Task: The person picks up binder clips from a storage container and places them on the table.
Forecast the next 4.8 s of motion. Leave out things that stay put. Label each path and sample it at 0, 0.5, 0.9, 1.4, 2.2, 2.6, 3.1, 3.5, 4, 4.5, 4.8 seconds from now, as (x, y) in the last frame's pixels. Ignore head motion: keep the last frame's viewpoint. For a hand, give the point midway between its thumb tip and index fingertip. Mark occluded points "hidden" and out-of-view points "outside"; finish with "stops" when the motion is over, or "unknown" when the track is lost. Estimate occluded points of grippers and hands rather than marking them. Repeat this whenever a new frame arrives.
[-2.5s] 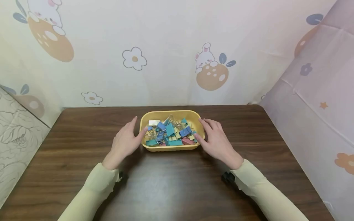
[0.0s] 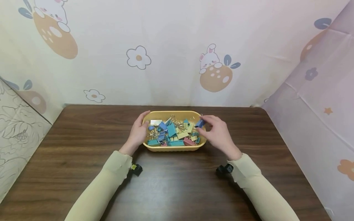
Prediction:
blue binder clip: (200, 123) (217, 130) (217, 133) stops
teal binder clip: (171, 130) (171, 130) (171, 130) (171, 130) (171, 130) (171, 130) (171, 132) (172, 133) (176, 129) (204, 117) (219, 119)
right hand: (204, 123) (222, 129) (221, 133) (223, 127) (194, 122) (179, 128) (176, 133) (177, 133) (182, 130) (211, 120) (226, 121)

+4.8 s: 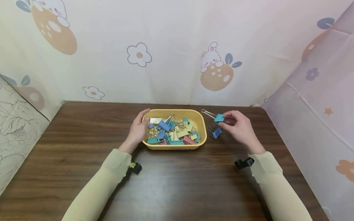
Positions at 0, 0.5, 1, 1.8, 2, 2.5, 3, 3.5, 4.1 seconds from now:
teal binder clip: (220, 118) (226, 124) (226, 127) stops
right hand: (227, 120) (235, 126) (233, 130) (223, 116) (211, 120) (184, 139) (182, 142) (181, 141) (182, 138)

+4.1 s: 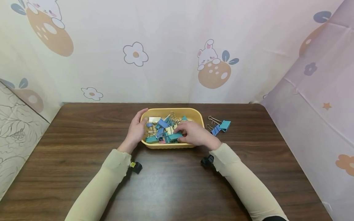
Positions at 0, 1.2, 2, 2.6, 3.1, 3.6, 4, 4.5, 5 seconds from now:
teal binder clip: (175, 136) (198, 129) (226, 134) (223, 138) stops
right hand: (181, 137) (205, 129) (235, 134) (232, 138) (231, 134) (212, 127) (189, 129) (175, 134) (175, 135)

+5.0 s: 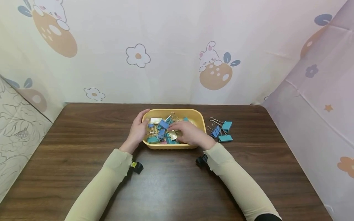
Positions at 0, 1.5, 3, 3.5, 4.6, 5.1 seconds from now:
yellow binder clip: (173, 135) (216, 127) (224, 148) stops
right hand: (176, 135) (222, 128) (231, 149) (226, 134) (176, 138) (173, 140)

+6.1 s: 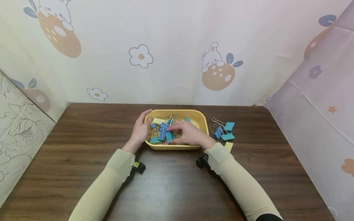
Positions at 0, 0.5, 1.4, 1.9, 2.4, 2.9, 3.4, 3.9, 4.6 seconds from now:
teal binder clip: (170, 137) (169, 129) (195, 115) (227, 116) (239, 126) (244, 131) (243, 135) stops
right hand: (173, 137) (175, 129) (203, 115) (236, 116) (246, 124) (250, 129) (248, 132) (242, 120) (193, 126)

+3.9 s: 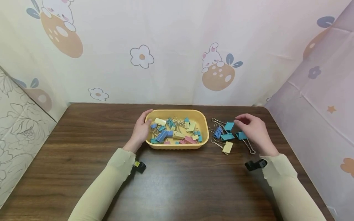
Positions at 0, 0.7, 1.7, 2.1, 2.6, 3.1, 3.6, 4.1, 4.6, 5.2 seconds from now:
blue binder clip: (161, 136) (161, 136) (162, 135) (162, 134) (164, 132) (170, 131) (196, 126) (230, 126) (234, 131) (233, 131)
right hand: (242, 120) (194, 125) (165, 138) (164, 138) (165, 135) (173, 132) (200, 127) (235, 126) (241, 132) (240, 130)

